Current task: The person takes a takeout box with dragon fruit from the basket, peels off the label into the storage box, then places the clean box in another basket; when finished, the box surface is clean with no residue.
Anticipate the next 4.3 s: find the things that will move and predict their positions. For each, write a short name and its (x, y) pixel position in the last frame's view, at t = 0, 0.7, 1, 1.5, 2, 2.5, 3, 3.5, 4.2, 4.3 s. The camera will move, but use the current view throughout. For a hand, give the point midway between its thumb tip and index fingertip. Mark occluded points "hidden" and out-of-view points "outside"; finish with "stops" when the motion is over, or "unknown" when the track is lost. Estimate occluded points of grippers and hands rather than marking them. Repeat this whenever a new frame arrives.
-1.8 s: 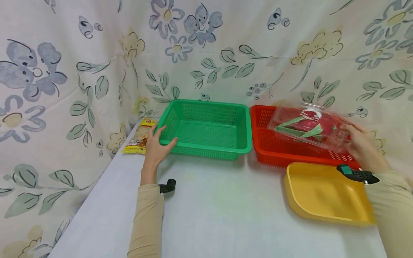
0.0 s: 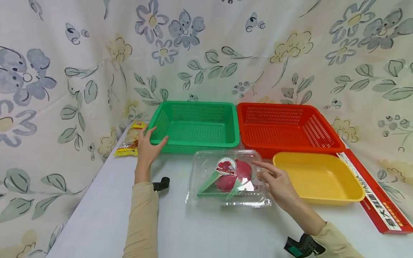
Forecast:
left hand: (160, 132) (159, 132) (160, 131) (159, 134) (201, 161) (207, 171) (208, 172) unknown
right hand: (256, 168) (254, 171) (253, 172) (253, 173) (253, 173) (242, 165) (223, 166) stops

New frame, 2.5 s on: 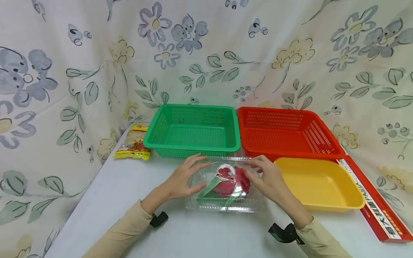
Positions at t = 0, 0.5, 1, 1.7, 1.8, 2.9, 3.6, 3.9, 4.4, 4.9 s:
round red and white label sticker: (225, 172) (225, 172) (226, 172) (225, 174) (225, 174) (227, 174) (237, 166) (250, 163) (277, 165) (291, 179)
right hand: (244, 169) (224, 170) (226, 172) (227, 169) (227, 169) (229, 171) (240, 161) (255, 159) (283, 162) (296, 174)

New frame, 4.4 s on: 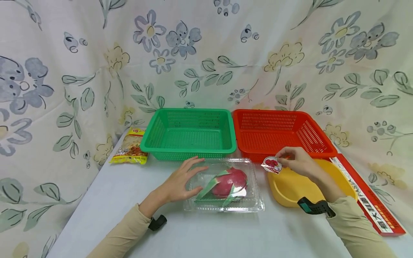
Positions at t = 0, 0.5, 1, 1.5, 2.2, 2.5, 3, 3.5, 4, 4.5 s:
round red and white label sticker: (272, 165) (286, 178) (290, 186) stops
left hand: (205, 179) (205, 179) (204, 179) (204, 179) (204, 179) (204, 179) (206, 178) (207, 170) (211, 175) (207, 177)
right hand: (277, 161) (290, 173) (293, 181) (289, 180) (287, 177) (285, 176) (276, 168) (257, 162) (250, 162) (246, 168)

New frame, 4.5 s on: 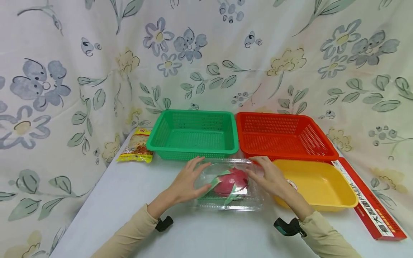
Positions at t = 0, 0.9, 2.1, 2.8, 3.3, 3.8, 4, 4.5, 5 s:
clear plastic takeout box with dragon fruit: (226, 184) (226, 184) (226, 184) (226, 185) (222, 185) (214, 174) (208, 160) (200, 133) (198, 122)
left hand: (210, 175) (202, 176) (181, 156) (170, 143) (167, 143) stops
right hand: (248, 167) (249, 176) (252, 187) (254, 187) (255, 187) (247, 176) (242, 162) (230, 132) (219, 120)

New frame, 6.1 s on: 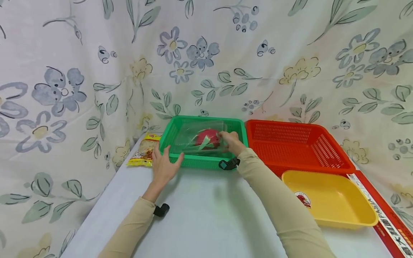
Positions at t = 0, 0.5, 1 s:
right hand: (220, 137) (223, 141) (230, 130)

